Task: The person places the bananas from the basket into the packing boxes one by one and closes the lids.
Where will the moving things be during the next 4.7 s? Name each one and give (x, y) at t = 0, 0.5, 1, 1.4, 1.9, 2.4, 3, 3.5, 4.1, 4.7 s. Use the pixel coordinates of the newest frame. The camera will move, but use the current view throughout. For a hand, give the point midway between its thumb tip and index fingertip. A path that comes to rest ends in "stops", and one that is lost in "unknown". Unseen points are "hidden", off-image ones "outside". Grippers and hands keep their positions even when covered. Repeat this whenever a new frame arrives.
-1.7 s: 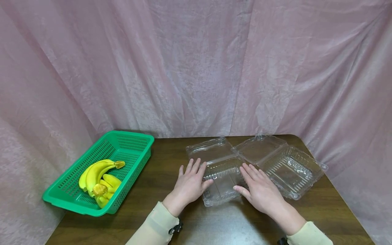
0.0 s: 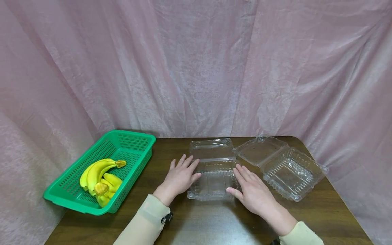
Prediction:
left hand: (198, 167) (195, 165) (191, 162) unknown
right hand: (229, 179) (226, 177) (222, 176) (221, 175) unknown

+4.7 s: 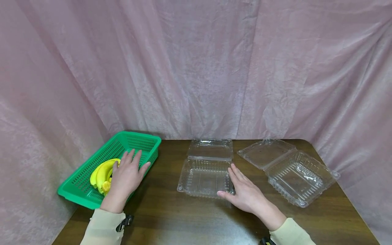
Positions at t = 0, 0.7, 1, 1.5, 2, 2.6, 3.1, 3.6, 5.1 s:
bunch of yellow bananas: (105, 170) (105, 170) (105, 170) (108, 168) (109, 167) (111, 164) (114, 163) (114, 163) (121, 162)
left hand: (144, 157) (134, 158) (129, 158) (121, 161) (120, 163) (118, 166) (114, 162) (117, 165) (113, 166)

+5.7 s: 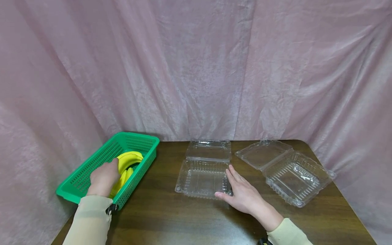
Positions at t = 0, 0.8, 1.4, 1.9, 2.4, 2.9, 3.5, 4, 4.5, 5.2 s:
bunch of yellow bananas: (122, 161) (120, 156) (119, 151) (123, 145) (133, 141) (146, 139) (162, 143) (176, 148) (187, 153) (197, 157)
left hand: (116, 166) (111, 159) (109, 154) (113, 149) (123, 145) (137, 144) (152, 147) (166, 152) (176, 157) (185, 160)

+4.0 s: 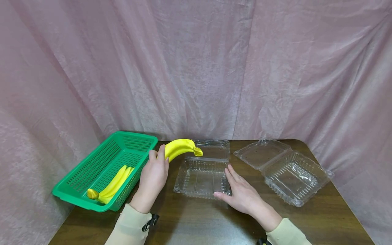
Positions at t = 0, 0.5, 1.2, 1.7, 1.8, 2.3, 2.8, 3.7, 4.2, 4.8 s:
bunch of yellow bananas: (175, 148) (186, 153) (196, 157) (200, 164) (201, 165) (204, 169) (204, 171) stops
left hand: (165, 152) (175, 157) (184, 160) (187, 166) (188, 167) (192, 170) (192, 172) (193, 174) (192, 166) (186, 159)

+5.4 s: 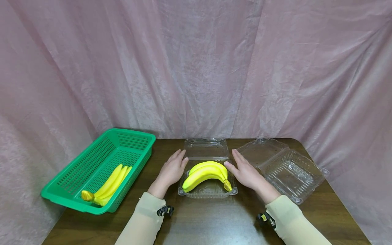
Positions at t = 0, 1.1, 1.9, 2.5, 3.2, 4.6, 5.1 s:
left hand: (185, 154) (186, 155) (186, 153) (185, 149) (183, 145) (181, 149) (182, 153)
right hand: (227, 155) (224, 155) (223, 154) (224, 151) (226, 146) (229, 152) unknown

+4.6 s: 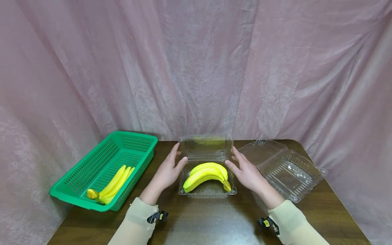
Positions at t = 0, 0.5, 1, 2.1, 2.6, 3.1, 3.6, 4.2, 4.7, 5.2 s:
bunch of yellow bananas: (206, 173) (206, 173) (206, 173) (207, 171) (207, 167) (207, 165) (207, 163) stops
left hand: (181, 149) (182, 154) (181, 155) (183, 157) (184, 156) (185, 159) (186, 163) stops

